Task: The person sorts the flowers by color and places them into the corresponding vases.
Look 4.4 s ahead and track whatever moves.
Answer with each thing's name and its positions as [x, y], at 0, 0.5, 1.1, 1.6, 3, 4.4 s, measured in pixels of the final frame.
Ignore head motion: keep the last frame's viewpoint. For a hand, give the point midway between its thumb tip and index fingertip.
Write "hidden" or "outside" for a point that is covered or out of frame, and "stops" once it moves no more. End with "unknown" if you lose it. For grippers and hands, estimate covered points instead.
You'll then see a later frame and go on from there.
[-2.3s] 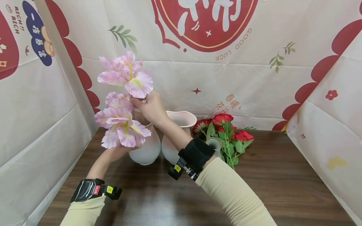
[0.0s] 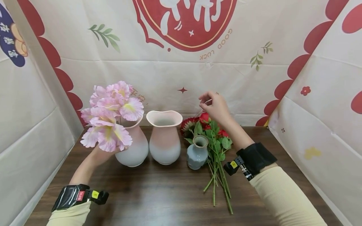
left hand: [131, 139] [130, 140] [131, 139] [129, 139] [136, 152] [165, 136]
right hand: [206, 102] [213, 111] [216, 119] [219, 124] [223, 129] [228, 134]

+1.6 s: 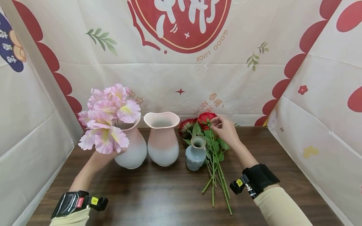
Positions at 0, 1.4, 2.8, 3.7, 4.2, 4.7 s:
left hand: [128, 141] [133, 154] [163, 137] [166, 139] stops
right hand: [217, 125] [221, 129] [226, 134] [221, 147] [221, 153] [222, 155]

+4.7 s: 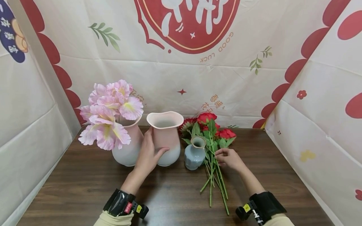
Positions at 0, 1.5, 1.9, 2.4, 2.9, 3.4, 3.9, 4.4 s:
red rose with leafy stem: [212, 141] [225, 100] [218, 78] [200, 55] [189, 44] [181, 40] [174, 46] [174, 49]
right hand: [221, 156] [229, 120] [221, 102] [203, 85] [193, 74] [185, 71] [180, 76] [179, 78]

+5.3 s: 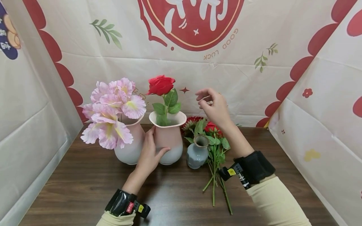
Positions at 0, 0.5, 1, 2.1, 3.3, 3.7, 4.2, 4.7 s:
right hand: [205, 98] [215, 104] [220, 112] [223, 134] [223, 155] [221, 157] [221, 156] [225, 153]

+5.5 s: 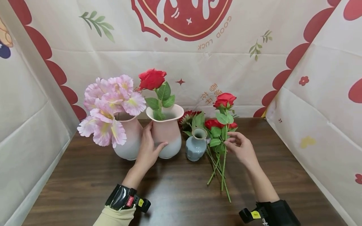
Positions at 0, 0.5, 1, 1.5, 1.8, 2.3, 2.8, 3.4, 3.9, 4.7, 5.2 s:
red rose with leafy stem: [226, 127] [230, 119] [228, 105] [220, 86] [216, 71] [207, 50] [207, 40] [199, 46] [192, 52] [184, 60] [169, 99]
right hand: [231, 137] [235, 133] [230, 119] [222, 103] [217, 91] [207, 70] [204, 57] [197, 63] [192, 68] [186, 80] [198, 105]

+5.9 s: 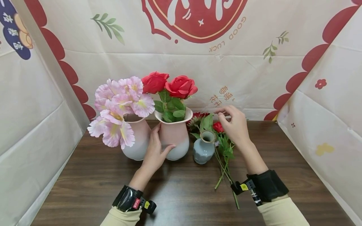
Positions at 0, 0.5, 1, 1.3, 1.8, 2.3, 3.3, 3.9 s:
right hand: [224, 113] [234, 121] [240, 130] [242, 134] [242, 141] [240, 150] [237, 155] [239, 154]

